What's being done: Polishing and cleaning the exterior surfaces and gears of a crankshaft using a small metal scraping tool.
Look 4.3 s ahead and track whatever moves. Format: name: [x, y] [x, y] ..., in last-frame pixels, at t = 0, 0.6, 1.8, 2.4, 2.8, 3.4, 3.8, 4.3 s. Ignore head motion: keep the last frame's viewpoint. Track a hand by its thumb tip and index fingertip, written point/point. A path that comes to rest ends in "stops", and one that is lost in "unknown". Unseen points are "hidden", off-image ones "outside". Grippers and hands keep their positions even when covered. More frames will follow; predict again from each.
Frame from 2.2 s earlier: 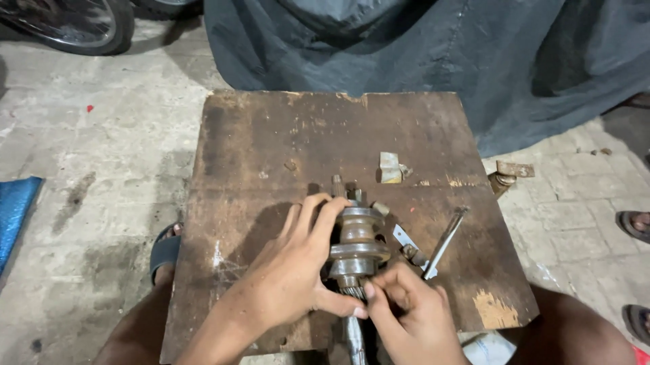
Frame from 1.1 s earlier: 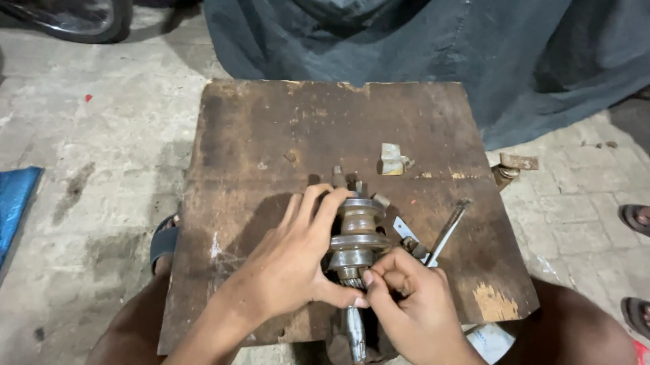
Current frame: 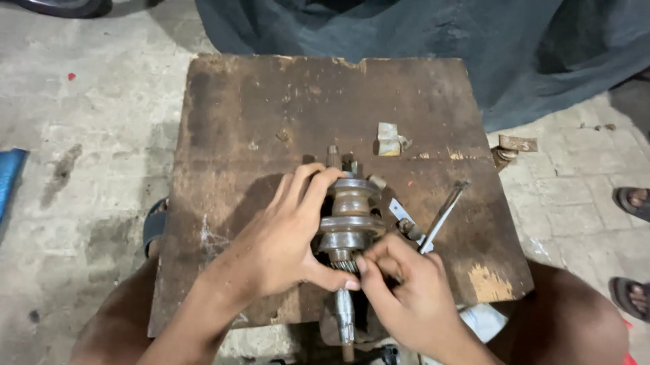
steel crankshaft with gear: [347, 224] [343, 226] [351, 227] [354, 228] [355, 229] [358, 229] stops
small flat scraping piece: [357, 258] [372, 282] [362, 266] [365, 270] [363, 260] [363, 261] [366, 276] [364, 270]
left hand: [361, 290]/[342, 175] [355, 288]/[337, 172] [365, 282]/[348, 178] [369, 281]/[350, 179] [365, 287]/[353, 182] [371, 288]/[357, 183] stops
right hand: [362, 261]/[373, 279] [379, 285]/[376, 282] [365, 270]/[360, 265] [369, 275]/[364, 277] [368, 265]/[364, 266] [369, 263]/[364, 268] [369, 280]/[368, 289] [369, 272]/[368, 285]

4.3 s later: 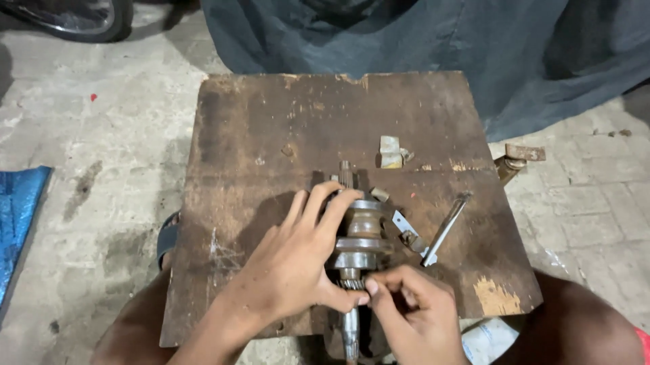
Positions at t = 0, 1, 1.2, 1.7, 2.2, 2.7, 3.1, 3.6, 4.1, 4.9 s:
left hand: [368, 303]/[359, 198] [373, 296]/[356, 194] [363, 297]/[346, 188] [347, 296]/[347, 189] [359, 287]/[354, 180] [360, 290]/[357, 186] stops
right hand: [370, 283]/[369, 296] [372, 292]/[370, 296] [375, 280]/[370, 272] [371, 287]/[370, 284] [376, 285]/[374, 287] [370, 272]/[368, 273] [369, 279]/[367, 282] [373, 282]/[369, 282] [374, 286]/[371, 295] [369, 272]/[365, 277]

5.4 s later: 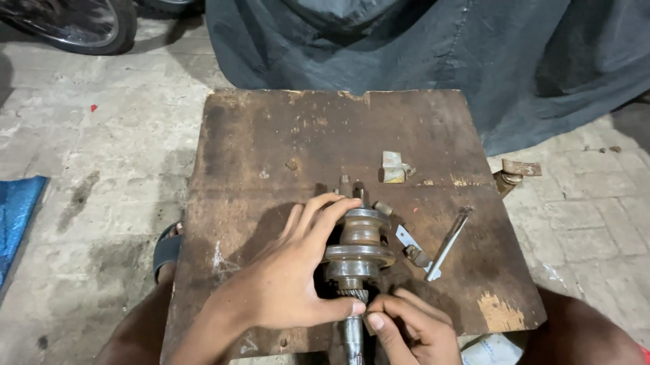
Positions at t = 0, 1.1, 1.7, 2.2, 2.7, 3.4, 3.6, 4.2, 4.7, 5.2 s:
small flat scraping piece: [368, 317] [374, 307] [377, 300] [371, 298] [371, 297] [368, 292] [368, 289] [367, 289] [371, 293] [370, 331]
right hand: [370, 308]/[369, 319] [376, 300]/[372, 312] [382, 298]/[378, 297] [378, 296]/[371, 302] [380, 297]/[375, 305] [374, 292]/[371, 298] [375, 292]/[369, 291] [374, 290]/[368, 289] [377, 295]/[369, 288] [374, 328]/[367, 327]

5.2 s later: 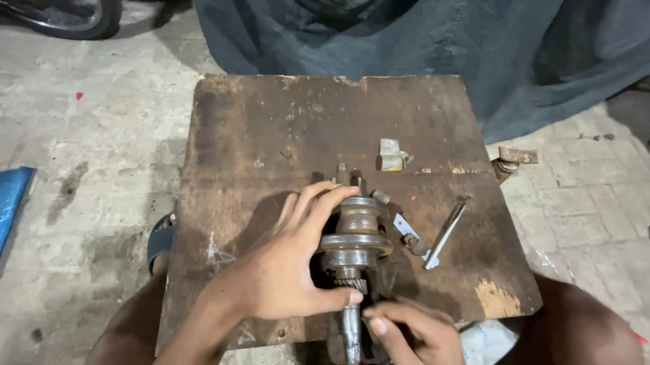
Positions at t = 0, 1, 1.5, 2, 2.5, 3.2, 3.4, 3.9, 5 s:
steel crankshaft with gear: [354, 243] [312, 247] [335, 247] [334, 246] [333, 244] [303, 247] [306, 247] [305, 247] [336, 245]
small flat scraping piece: [369, 319] [378, 294] [346, 280] [348, 289] [346, 290] [363, 322] [361, 323] [354, 318] [349, 279]
left hand: [361, 299]/[358, 191] [318, 303]/[318, 196] [347, 309]/[341, 195] [346, 306]/[338, 195] [343, 305]/[339, 195] [286, 313]/[308, 193] [293, 310]/[315, 193] [296, 311]/[311, 194] [353, 301]/[346, 188]
right hand: [373, 316]/[365, 315] [382, 294]/[380, 291] [351, 283]/[345, 282] [355, 294]/[349, 290] [353, 297]/[347, 289] [371, 316]/[367, 308] [369, 317]/[365, 309] [359, 319]/[360, 308] [357, 284]/[351, 281]

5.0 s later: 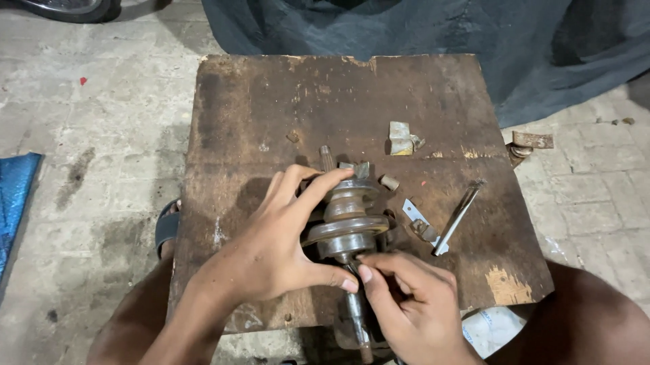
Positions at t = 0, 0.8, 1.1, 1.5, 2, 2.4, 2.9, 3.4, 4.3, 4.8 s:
small flat scraping piece: [357, 264] [358, 264] [361, 276] [354, 264] [359, 281] [368, 262] [355, 260] [364, 273] [360, 266] [356, 259]
right hand: [366, 268]/[360, 265] [364, 270]/[361, 281] [366, 279]/[364, 289] [360, 271]/[360, 277] [366, 286]/[365, 296] [376, 266]/[374, 265] [361, 264]/[359, 260] [368, 275]/[362, 275] [365, 270]/[361, 275] [364, 260]/[360, 268]

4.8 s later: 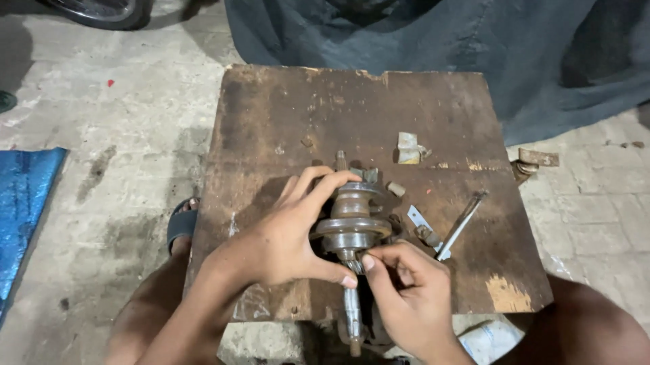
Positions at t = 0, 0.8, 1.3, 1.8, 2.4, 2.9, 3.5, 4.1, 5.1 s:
small flat scraping piece: [362, 255] [369, 268] [367, 265] [363, 255] [361, 256] [367, 267] [367, 268] [366, 269] [371, 280]
right hand: [369, 257]/[365, 265] [374, 268]/[369, 276] [372, 268]/[369, 275] [371, 258]/[365, 262] [371, 259]/[366, 262] [374, 269]/[369, 276] [374, 271]/[370, 274] [373, 272]/[368, 274] [376, 289]/[370, 288]

